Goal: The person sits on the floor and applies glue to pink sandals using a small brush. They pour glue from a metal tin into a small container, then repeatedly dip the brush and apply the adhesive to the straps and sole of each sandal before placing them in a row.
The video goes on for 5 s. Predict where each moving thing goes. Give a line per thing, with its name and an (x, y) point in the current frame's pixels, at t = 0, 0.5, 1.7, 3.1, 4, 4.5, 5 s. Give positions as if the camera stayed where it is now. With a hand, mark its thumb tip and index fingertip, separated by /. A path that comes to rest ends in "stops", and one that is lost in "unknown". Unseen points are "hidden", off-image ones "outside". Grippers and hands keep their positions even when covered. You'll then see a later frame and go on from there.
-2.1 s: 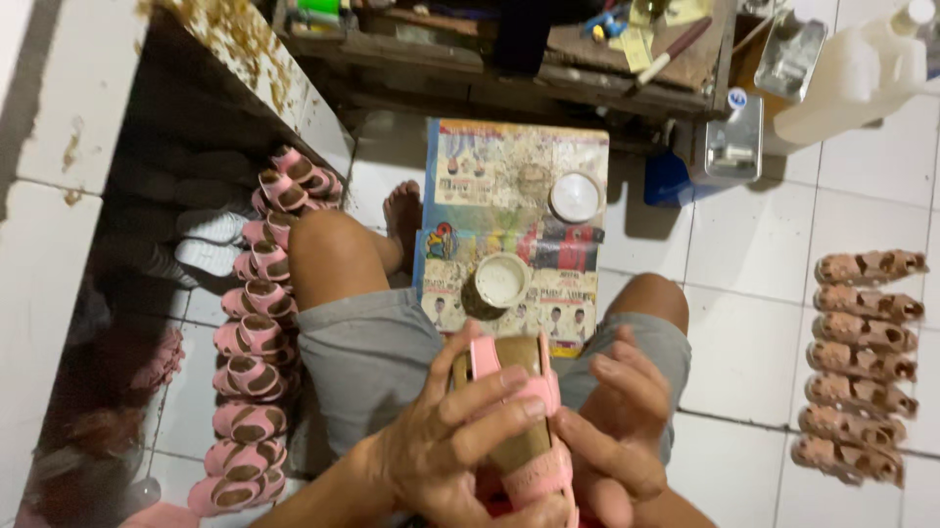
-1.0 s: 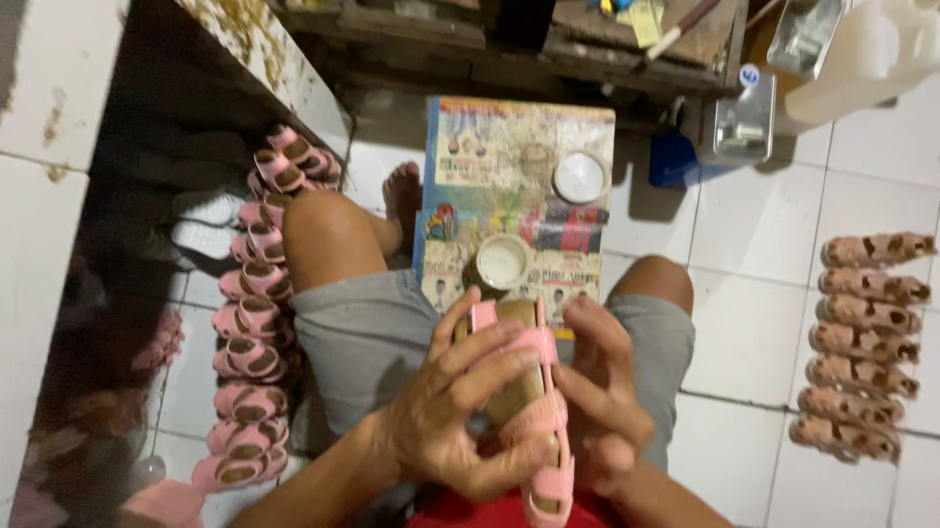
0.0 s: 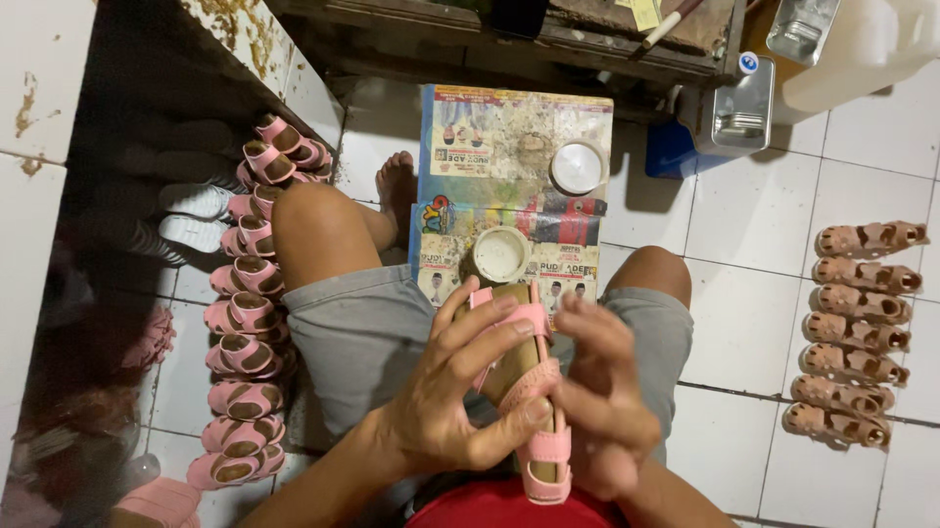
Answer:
pink strappy sandal: (526, 384) (531, 359) (514, 343) (536, 362) (535, 402) (520, 382) (451, 341)
left hand: (542, 410)/(540, 386) (537, 381)/(534, 339) (521, 367)/(521, 330) (550, 418)/(538, 296) (553, 423)/(558, 357) (513, 360)/(535, 336) (444, 339)/(452, 279)
right hand: (636, 484)/(556, 392) (631, 445)/(549, 355) (598, 406)/(553, 331) (617, 402)/(566, 332) (595, 411)/(565, 340) (612, 381)/(563, 323) (516, 298)/(520, 272)

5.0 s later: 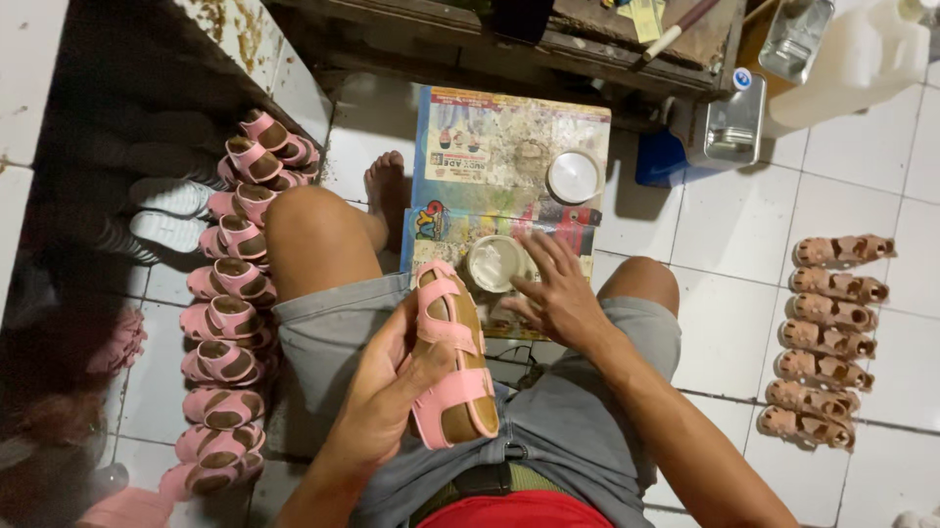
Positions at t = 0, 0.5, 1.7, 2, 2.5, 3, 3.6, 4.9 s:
pink strappy sandal: (451, 353) (519, 385) (536, 373) (530, 361) (532, 367) (538, 385) (544, 386) (550, 406)
left hand: (445, 353)/(451, 289) (534, 397)/(532, 304) (542, 353)/(543, 294) (536, 338)/(543, 296) (531, 330)/(551, 318) (531, 333)/(561, 353) (554, 380)/(547, 299) (564, 412)/(551, 315)
right hand: (509, 305)/(514, 279) (633, 400)/(553, 313) (627, 467)/(570, 384) (620, 490)/(567, 399) (615, 495)/(560, 402) (614, 496)/(552, 411) (615, 500)/(567, 403) (633, 496)/(573, 405)

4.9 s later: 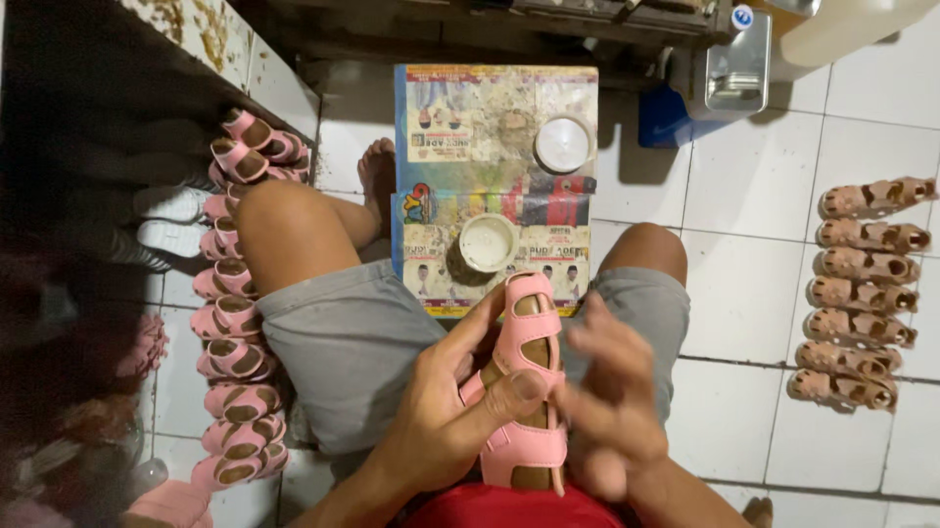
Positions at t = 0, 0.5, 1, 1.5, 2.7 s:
pink strappy sandal: (526, 381) (545, 398) (556, 387) (566, 380) (546, 381)
left hand: (535, 386)/(529, 287) (563, 440)/(546, 300) (573, 454)/(553, 296) (567, 447)/(570, 322) (546, 418)/(578, 409)
right hand: (617, 470)/(554, 380) (653, 458)/(585, 359) (675, 458)/(602, 357) (700, 464)/(613, 366) (672, 423)/(587, 356)

